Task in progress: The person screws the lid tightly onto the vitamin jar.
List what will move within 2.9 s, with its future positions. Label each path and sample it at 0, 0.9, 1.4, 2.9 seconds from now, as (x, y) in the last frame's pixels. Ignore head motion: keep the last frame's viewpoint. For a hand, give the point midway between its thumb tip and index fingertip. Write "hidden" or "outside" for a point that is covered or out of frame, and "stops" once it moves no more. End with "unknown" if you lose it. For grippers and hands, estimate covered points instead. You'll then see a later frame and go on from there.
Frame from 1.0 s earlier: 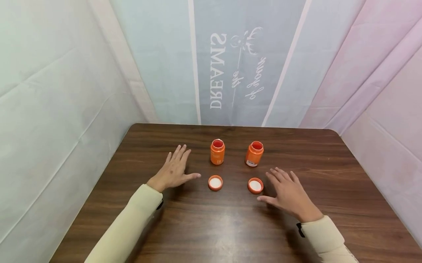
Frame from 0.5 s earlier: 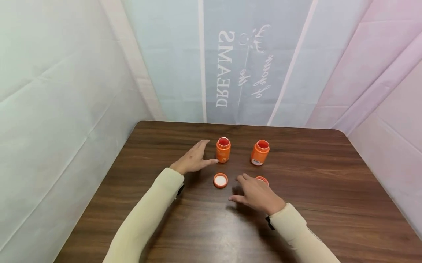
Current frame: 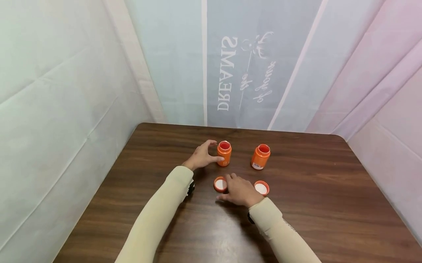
orange vitamin jar: (224, 154) (224, 156) (222, 166) (229, 180)
orange jar lid with white liner: (220, 184) (222, 186) (235, 180) (242, 177)
left hand: (223, 151) (228, 153) (227, 164) (239, 182)
right hand: (224, 191) (225, 189) (238, 183) (244, 180)

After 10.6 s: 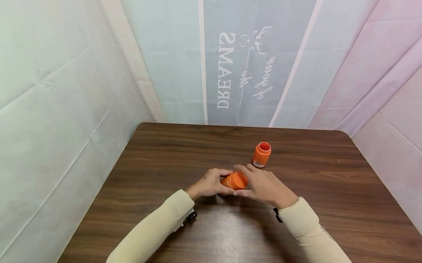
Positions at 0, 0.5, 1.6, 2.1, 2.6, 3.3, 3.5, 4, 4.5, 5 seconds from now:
orange vitamin jar: (229, 182) (229, 182) (229, 181) (225, 180) (216, 169) stops
orange jar lid with white liner: (240, 180) (239, 180) (239, 178) (230, 171) (216, 157) stops
left hand: (241, 185) (242, 185) (241, 183) (234, 178) (220, 164) (217, 161) (215, 155) (258, 163) (267, 153) (270, 152)
right hand: (239, 183) (241, 184) (240, 181) (241, 180) (247, 190) (251, 193) (252, 193) (270, 193) (274, 188) (272, 191)

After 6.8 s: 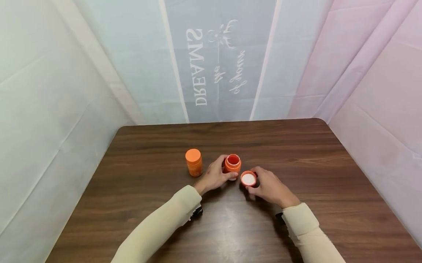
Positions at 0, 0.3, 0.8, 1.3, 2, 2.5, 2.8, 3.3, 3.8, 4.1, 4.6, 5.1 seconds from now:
orange jar lid with white liner: (249, 179) (251, 173) (253, 170) (248, 166) (245, 168) (244, 166) (243, 169) (244, 167) (245, 168) (246, 171) (245, 169) (245, 167)
left hand: (238, 167) (239, 170) (240, 171) (244, 172) (245, 173) stops
right hand: (253, 182) (255, 176) (254, 172) (250, 169) (245, 169) (244, 168) (246, 171) (244, 171) (250, 173) stops

